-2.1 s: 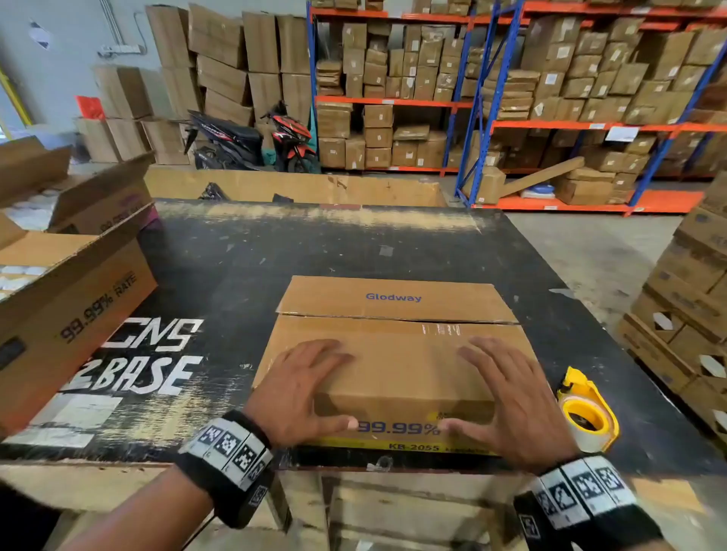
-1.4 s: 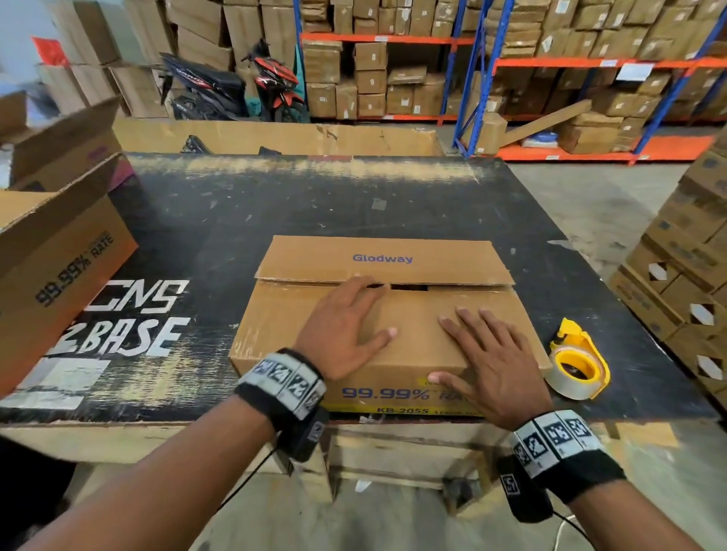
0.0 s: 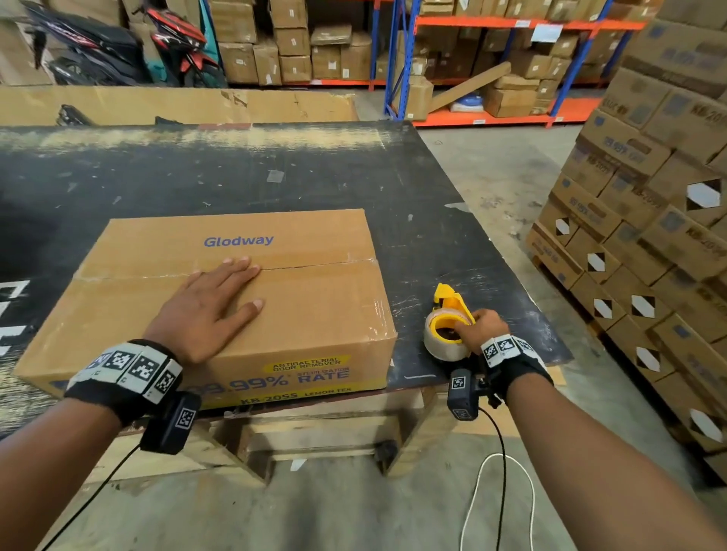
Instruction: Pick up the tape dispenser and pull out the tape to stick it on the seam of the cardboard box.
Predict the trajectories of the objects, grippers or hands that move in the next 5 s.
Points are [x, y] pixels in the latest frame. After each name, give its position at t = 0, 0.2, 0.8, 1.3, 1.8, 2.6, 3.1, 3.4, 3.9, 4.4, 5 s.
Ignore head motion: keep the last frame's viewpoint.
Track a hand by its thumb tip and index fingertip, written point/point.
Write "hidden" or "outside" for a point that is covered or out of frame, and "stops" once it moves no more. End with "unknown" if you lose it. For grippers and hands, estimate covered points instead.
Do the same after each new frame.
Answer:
yellow tape dispenser: [449, 324] [458, 316] [224, 205] [152, 216] [123, 215] [7, 224] outside outside [119, 217] [241, 214] [338, 209]
left hand: [257, 303]/[256, 267] [257, 302]/[256, 267] [258, 301]/[257, 265] [164, 225]/[164, 221] [169, 237]/[172, 216] [51, 270]/[52, 258] [83, 290]/[78, 272] [83, 302]/[94, 256] [94, 308]/[97, 259] [159, 294]/[156, 239] [267, 299]/[254, 255]
right hand: [453, 326]/[464, 329] [464, 315]/[463, 325] [258, 219]/[251, 179] [221, 240]/[209, 198] [208, 242]/[194, 199] [111, 246]/[95, 218] [104, 249]/[93, 227] [102, 249]/[91, 228] [228, 240]/[202, 212] [290, 238]/[263, 219] [357, 238]/[321, 220]

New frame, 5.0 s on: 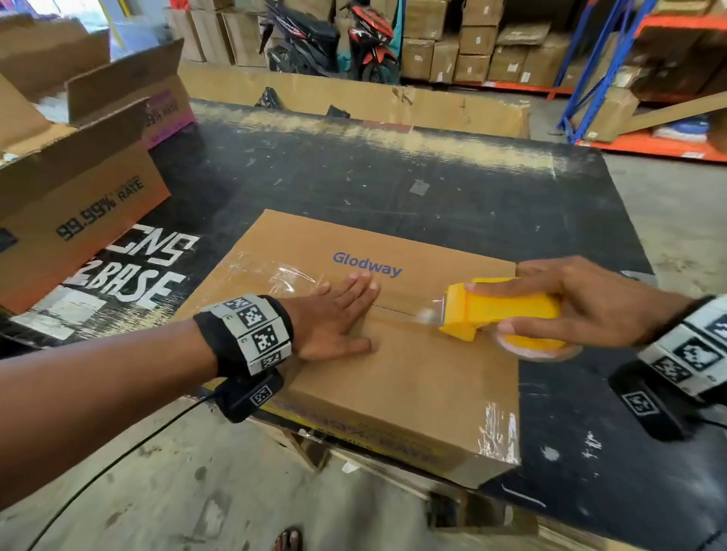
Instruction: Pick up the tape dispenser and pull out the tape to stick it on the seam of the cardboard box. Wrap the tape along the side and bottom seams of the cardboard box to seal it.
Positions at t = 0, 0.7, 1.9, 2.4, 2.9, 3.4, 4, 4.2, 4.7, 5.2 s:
yellow tape dispenser: [508, 315] [641, 419] [633, 384] [525, 336] [514, 321] [508, 320] [503, 472] outside outside outside
left hand: [374, 342]/[375, 286] [388, 345]/[377, 286] [580, 257]/[601, 235] [500, 212]/[530, 220] [499, 247]/[523, 248] [494, 275]/[523, 260] [490, 289]/[517, 262] [493, 289]/[518, 260] [514, 308]/[544, 280] [509, 466]/[564, 457]
right hand: [506, 324]/[466, 283] [604, 415]/[582, 380] [597, 396]/[679, 336] [487, 330]/[558, 290] [480, 308]/[545, 281] [479, 308]/[541, 285] [460, 464]/[519, 414] outside outside outside

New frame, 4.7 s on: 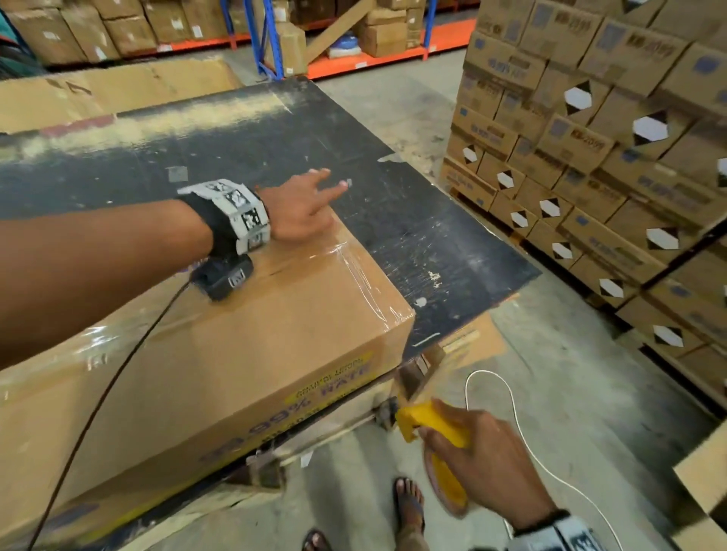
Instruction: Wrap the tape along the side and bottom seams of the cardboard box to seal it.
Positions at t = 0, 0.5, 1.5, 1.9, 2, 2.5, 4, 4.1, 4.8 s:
yellow tape dispenser: [437, 445] [468, 390] [231, 407] outside outside outside outside outside outside
left hand: [340, 217]/[344, 185] [413, 314]/[432, 284] [24, 128]/[30, 96] outside outside [12, 267]/[42, 252] [6, 298]/[41, 277] [1, 296]/[35, 276] [26, 548]/[56, 450]
right hand: [421, 426]/[427, 393] [460, 399]/[476, 335] [170, 502]/[206, 347] outside outside outside outside outside outside

